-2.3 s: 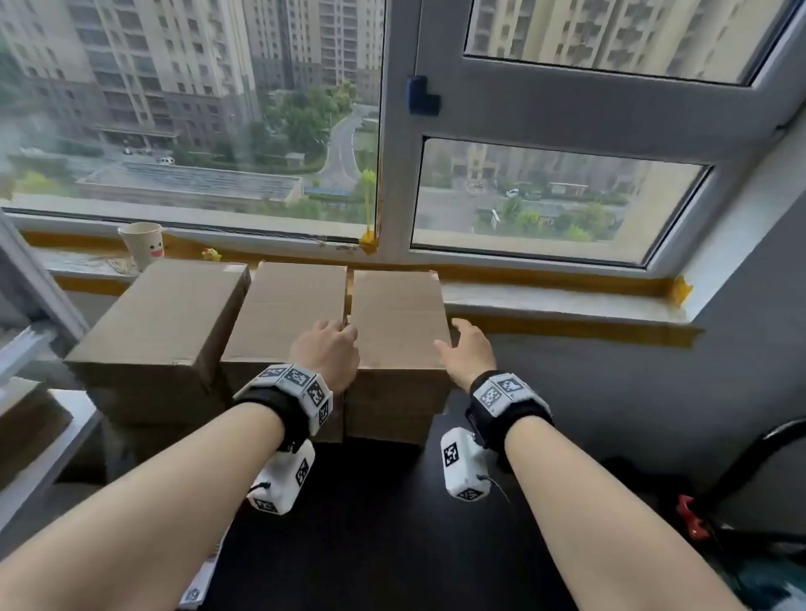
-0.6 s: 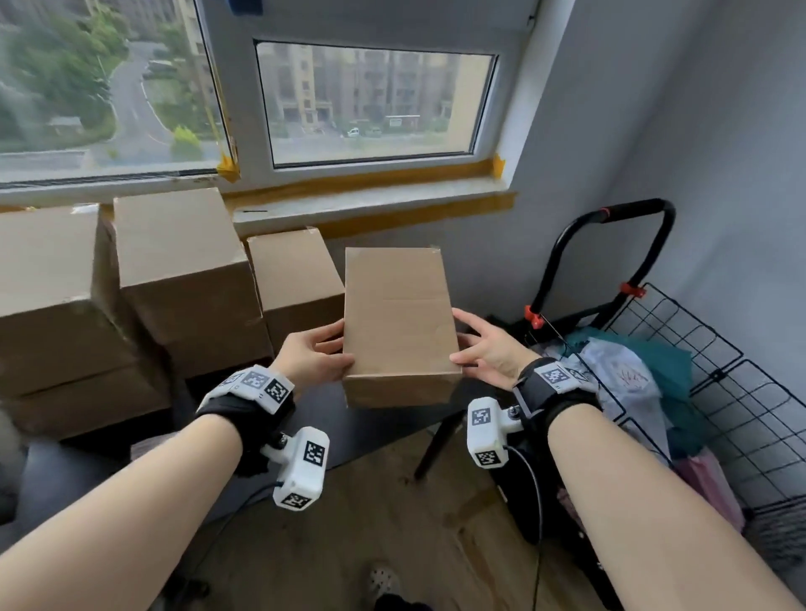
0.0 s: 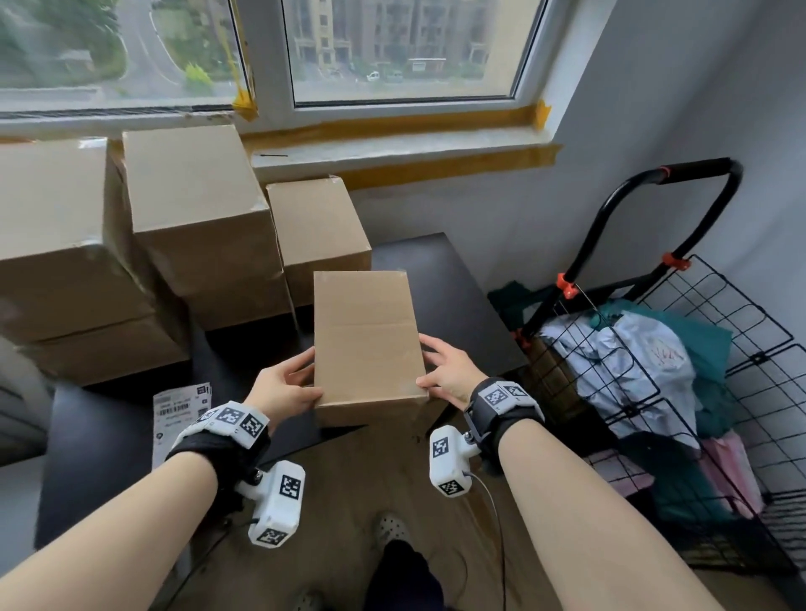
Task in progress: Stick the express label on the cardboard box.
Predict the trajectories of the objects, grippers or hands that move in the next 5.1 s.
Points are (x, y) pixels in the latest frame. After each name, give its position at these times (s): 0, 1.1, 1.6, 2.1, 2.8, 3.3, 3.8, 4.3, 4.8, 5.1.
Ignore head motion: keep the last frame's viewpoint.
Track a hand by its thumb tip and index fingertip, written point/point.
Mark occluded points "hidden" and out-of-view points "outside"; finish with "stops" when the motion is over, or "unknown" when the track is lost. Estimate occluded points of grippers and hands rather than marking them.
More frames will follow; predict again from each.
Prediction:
small cardboard box: (368, 344) (376, 319) stops
white express label: (180, 422) (180, 422) (180, 422) (180, 422) (189, 440) (179, 429) (186, 366) (200, 344) (214, 335) (212, 318)
left hand: (320, 395)/(318, 351) (183, 406)/(190, 388) (124, 478)/(138, 452) (171, 494)/(170, 449) (174, 528)/(175, 505) (165, 444)/(160, 447) (159, 384)/(163, 380) (156, 330)/(165, 332) (179, 304)/(188, 309) (189, 303)/(194, 306)
right hand: (420, 385)/(415, 340) (275, 369)/(275, 350) (185, 448)/(186, 426) (190, 489)/(182, 442) (202, 481)/(198, 457) (199, 445)/(194, 444) (204, 343)/(199, 346) (215, 307)/(210, 279) (197, 310)/(197, 311) (210, 292)/(208, 296)

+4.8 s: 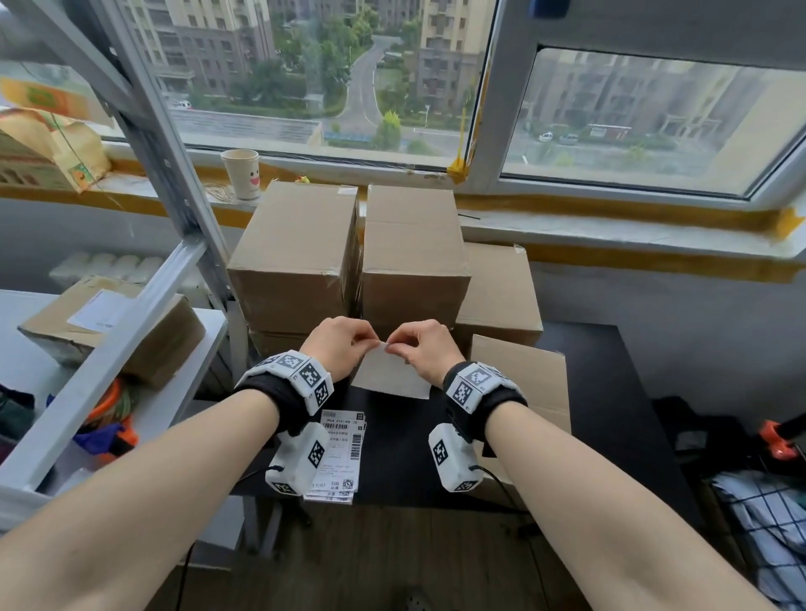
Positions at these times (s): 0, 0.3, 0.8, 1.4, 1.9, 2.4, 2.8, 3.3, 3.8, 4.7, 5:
white express label: (392, 373) (394, 358) (397, 365) (389, 368) (382, 365) (376, 367) (381, 357) (359, 375) (338, 384) (350, 366) (374, 372)
translucent label backing paper: hidden hidden hidden hidden hidden hidden (393, 354) (421, 374) (413, 384) (354, 401) (354, 401)
left hand: (376, 339)/(379, 344) (383, 340)/(384, 342) (380, 340)/(386, 341) (382, 333)/(386, 328) (392, 345)/(394, 336) (389, 338)/(384, 342) (356, 345)/(361, 349) (319, 365)/(324, 369) (315, 367)/(319, 369) (330, 357)/(333, 355) (344, 359)/(354, 353)
right hand: (386, 347)/(385, 348) (400, 334)/(398, 338) (393, 337)/(395, 326) (399, 332)/(398, 342) (398, 332)/(388, 339) (388, 342)/(385, 345) (408, 347)/(406, 347) (447, 360)/(442, 364) (431, 374)/(422, 374) (358, 405)/(366, 383) (396, 383)/(393, 381)

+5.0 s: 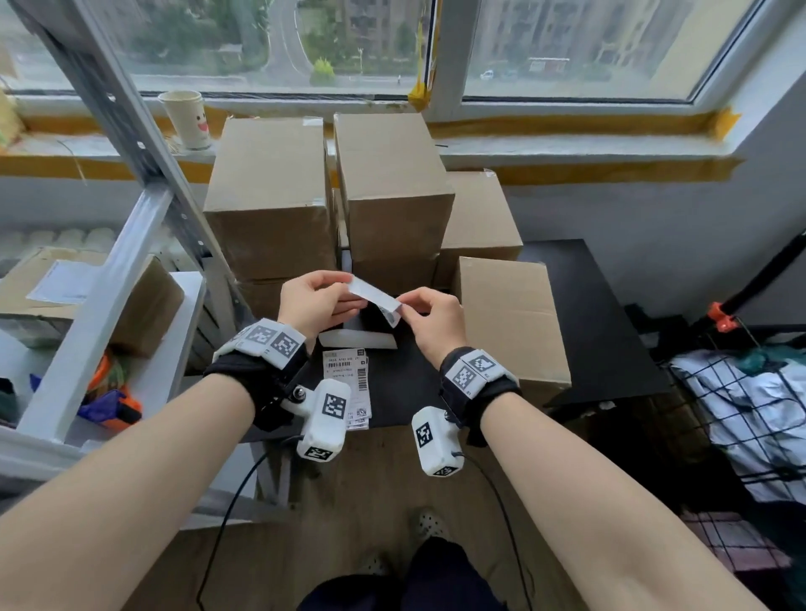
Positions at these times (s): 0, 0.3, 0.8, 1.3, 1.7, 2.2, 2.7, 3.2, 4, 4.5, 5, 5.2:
white express label: (374, 300) (421, 305) (502, 303) (507, 317) stops
left hand: (346, 286)/(355, 278) (402, 269)/(398, 271) (481, 303)/(480, 302) (490, 315)/(478, 306) (491, 313)/(481, 307) (490, 336)/(464, 296) (488, 345)/(464, 294) (490, 361)/(462, 294) stops
right hand: (399, 304)/(396, 303) (443, 291)/(445, 292) (525, 293)/(524, 291) (524, 301)/(532, 296) (526, 307)/(534, 301) (497, 309)/(497, 281) (516, 315)/(523, 289) (499, 334)/(495, 309) (534, 375)/(528, 347) (525, 325)/(525, 304) (496, 317)/(488, 294) (494, 350)/(483, 325)

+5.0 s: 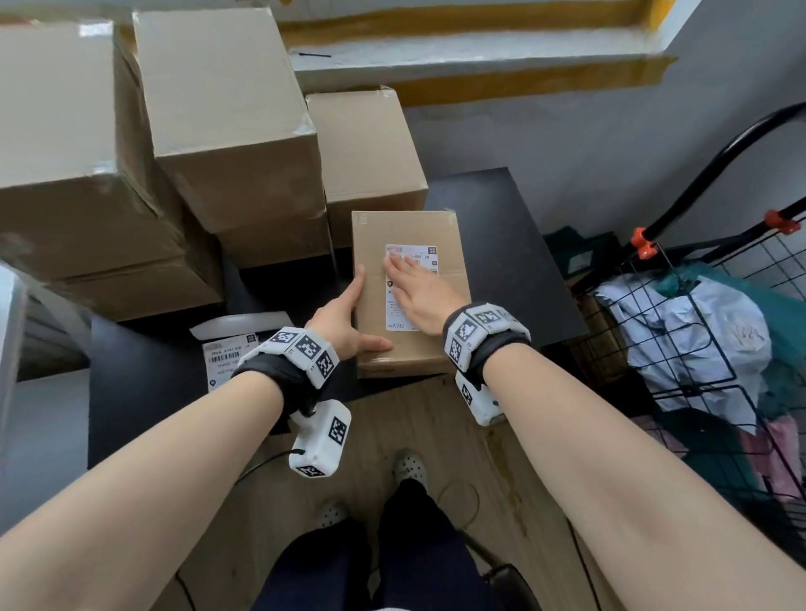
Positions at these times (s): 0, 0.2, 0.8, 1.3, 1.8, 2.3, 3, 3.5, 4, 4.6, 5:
small cardboard box: (411, 292) (411, 292) (410, 295) (474, 259) (541, 238) (518, 175) (500, 163) stops
small cardboard box with taped corners: (365, 154) (365, 154) (365, 154) (365, 154) (365, 154) (365, 154) (365, 154) (365, 154) (377, 166) (384, 192) (399, 242)
white express label: (411, 287) (411, 287) (411, 286) (478, 247) (548, 222) (524, 158) (504, 150) stops
left hand: (390, 345)/(356, 263) (388, 344)/(357, 264) (374, 349)/(355, 307) (435, 310)/(425, 271) (528, 267)/(506, 244) (505, 207)/(483, 181) (489, 196)/(469, 171) (447, 163)/(444, 150) (379, 201)/(371, 185) (375, 238)/(364, 216) (373, 298)/(368, 271)
right hand: (395, 287)/(387, 257) (392, 328)/(380, 298) (458, 346)/(474, 305) (535, 313)/(532, 273) (617, 266)/(597, 235) (583, 209)/(574, 180) (561, 192)/(553, 166) (524, 159)/(511, 148) (427, 171)/(416, 156) (422, 215)/(427, 178) (437, 281)/(445, 242)

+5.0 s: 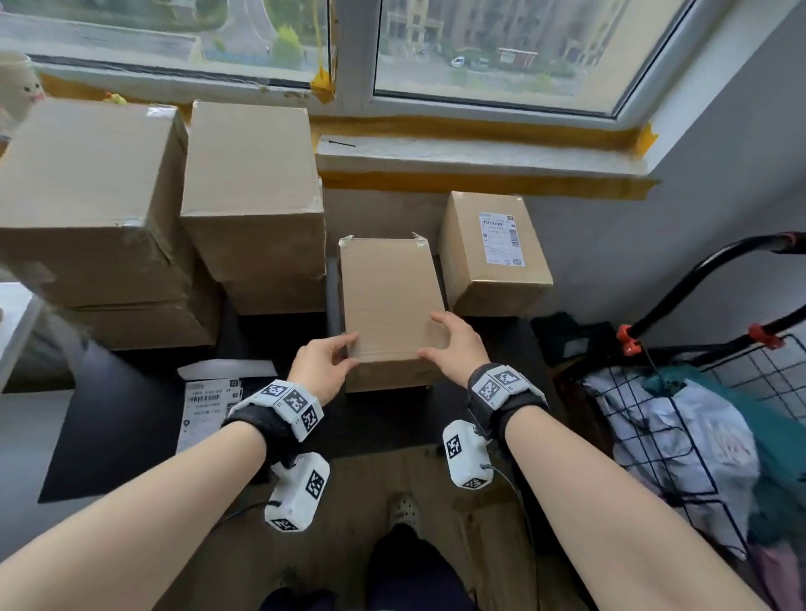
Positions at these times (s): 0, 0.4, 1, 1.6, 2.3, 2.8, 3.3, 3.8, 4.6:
small cardboard box with taped corners: (392, 309) (395, 333) (402, 332) stops
white express label: (205, 413) (205, 413) (205, 413) (215, 424) (221, 430) (214, 421) (210, 399) (218, 369) (243, 373)
left hand: (356, 359)/(356, 333) (351, 403)/(355, 367) (183, 435)/(199, 418) (174, 472)/(190, 443) (160, 537)/(174, 505) (195, 475)/(192, 458) (187, 409)/(187, 409) (176, 363)/(173, 362) (231, 335)/(233, 353)
right hand: (419, 351)/(432, 315) (420, 385)/(434, 350) (273, 406)/(277, 376) (228, 465)/(218, 431) (229, 468)/(224, 449) (230, 446)/(231, 447) (203, 412)/(209, 406) (218, 351)/(220, 356) (234, 358)/(232, 336)

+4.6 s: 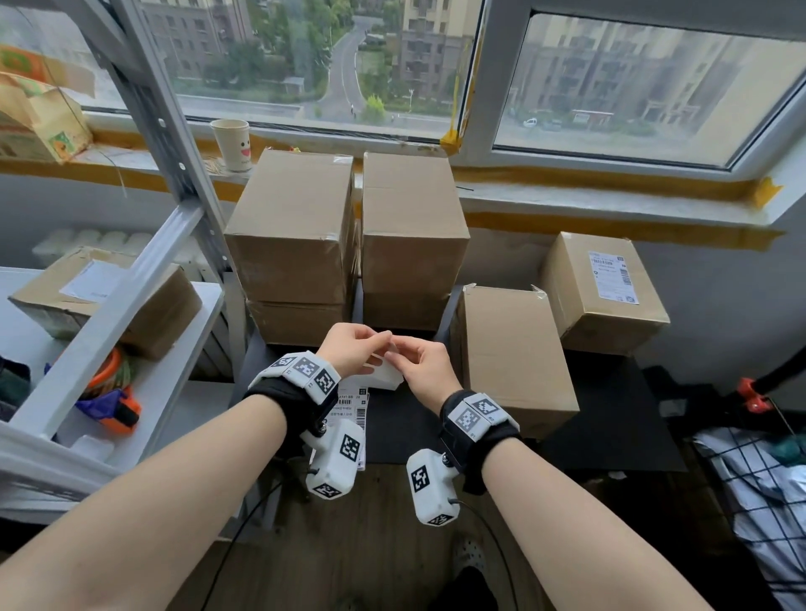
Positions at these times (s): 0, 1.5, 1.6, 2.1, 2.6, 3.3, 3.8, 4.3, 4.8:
white express label: (384, 369) (376, 373) (378, 371) (405, 360) (439, 349) (462, 334) (455, 329) (437, 345) (462, 302)
translucent label backing paper: hidden hidden hidden (377, 366) (394, 359) (366, 364) (392, 371) stops
left hand: (391, 331)/(391, 346) (382, 351)/(380, 352) (377, 356)/(374, 358) (358, 360)/(354, 362) (371, 365)/(371, 362) (341, 372)/(344, 368) (386, 336)/(390, 341) (426, 310)/(423, 331) (439, 306)/(440, 311)
right hand: (390, 351)/(386, 334) (382, 346)/(376, 347) (388, 348)/(384, 350) (424, 339)/(421, 343) (467, 327)/(464, 331) (493, 315)/(491, 315) (482, 308)/(479, 308) (448, 335)/(440, 332) (453, 343)/(461, 322)

